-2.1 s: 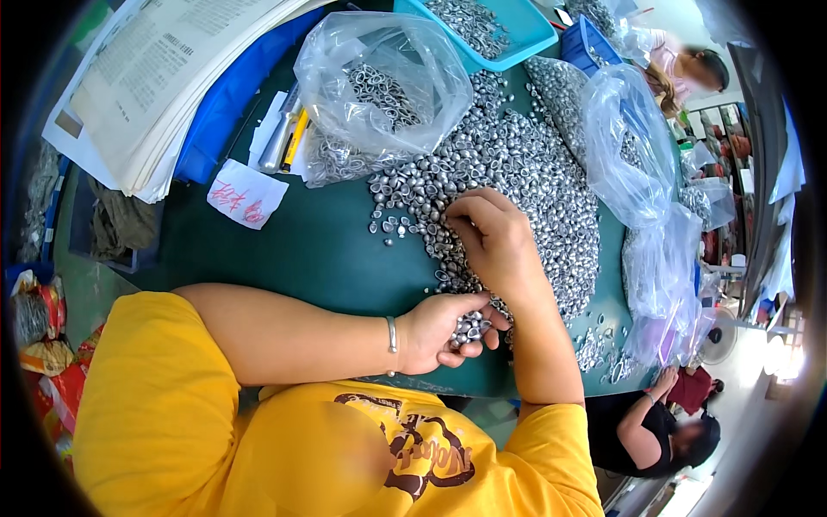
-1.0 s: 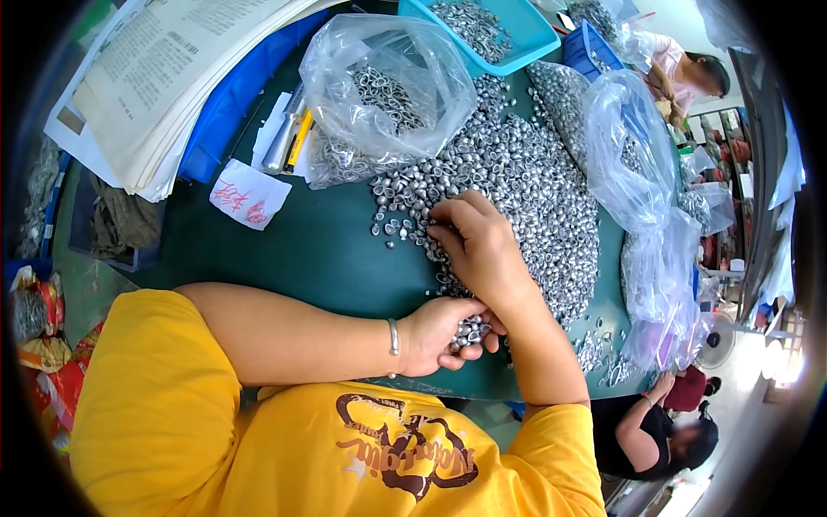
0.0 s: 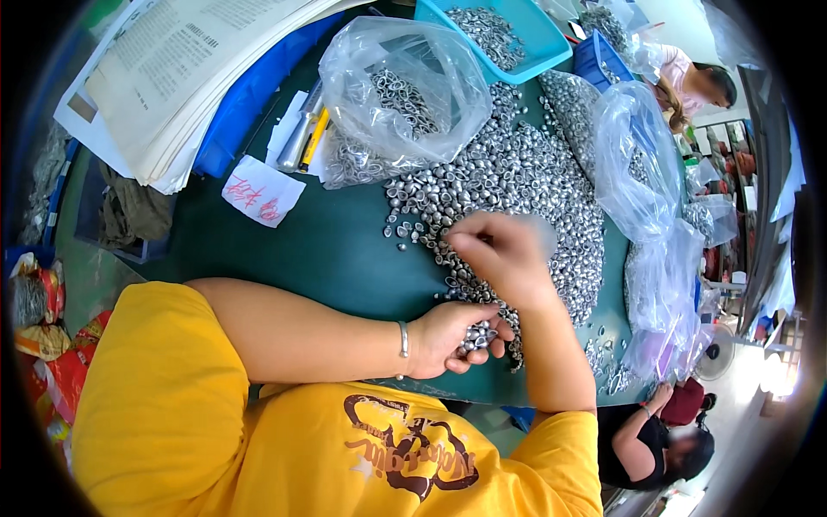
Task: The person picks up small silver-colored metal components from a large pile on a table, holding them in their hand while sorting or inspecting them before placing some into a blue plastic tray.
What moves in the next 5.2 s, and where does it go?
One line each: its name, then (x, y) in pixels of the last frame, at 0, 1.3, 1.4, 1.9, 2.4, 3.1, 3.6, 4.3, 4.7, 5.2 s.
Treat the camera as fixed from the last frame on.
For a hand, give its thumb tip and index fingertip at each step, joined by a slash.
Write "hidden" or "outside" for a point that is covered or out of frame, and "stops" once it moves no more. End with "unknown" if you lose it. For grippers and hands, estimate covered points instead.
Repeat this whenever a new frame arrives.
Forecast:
handful of silver metal caps: (477, 337) (475, 336) (476, 337) (476, 336) (475, 336) (465, 323) (588, 200) hidden hidden hidden
small silver metal cap: hidden hidden hidden hidden (460, 240) (538, 277) hidden hidden hidden hidden
left hand: (498, 306)/(507, 337) (493, 305)/(505, 336) (493, 305)/(505, 337) (493, 308)/(504, 337) (492, 306)/(504, 335) (481, 292)/(497, 318) (601, 181)/(610, 190) (506, 342)/(544, 315) (494, 318)/(529, 288) (517, 347)/(528, 336)
right hand: (464, 237)/(459, 235) (505, 257)/(507, 236) (522, 253)/(518, 229) (451, 230)/(449, 219) (469, 248)/(467, 233) (535, 287)/(531, 272) (600, 347)/(614, 348) (510, 372)/(529, 354) (493, 367)/(511, 348) (532, 345)/(540, 340)

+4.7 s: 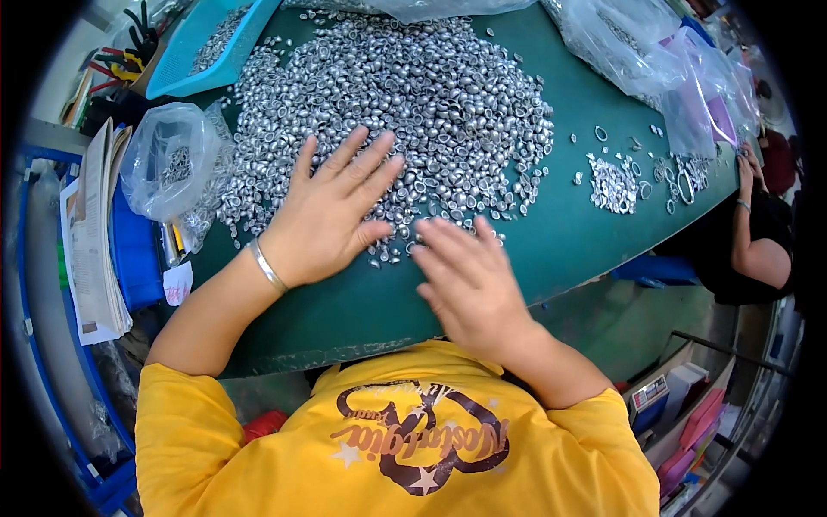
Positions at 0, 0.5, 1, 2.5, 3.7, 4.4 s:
left hand: (391, 234)/(406, 171) (395, 256)/(410, 231) (427, 283)/(462, 308) (426, 271)/(470, 275) unknown
right hand: (438, 284)/(433, 251) (486, 224)/(483, 213) (512, 253)/(502, 236) (465, 242)/(458, 236) (449, 188)/(449, 173) (467, 216)/(461, 207)

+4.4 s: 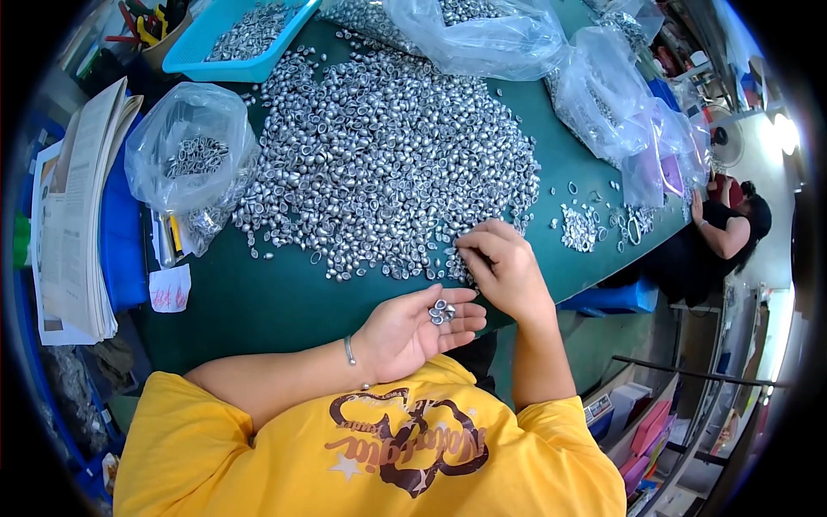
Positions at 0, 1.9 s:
right hand: (474, 246)/(472, 239) (490, 283)/(486, 269)

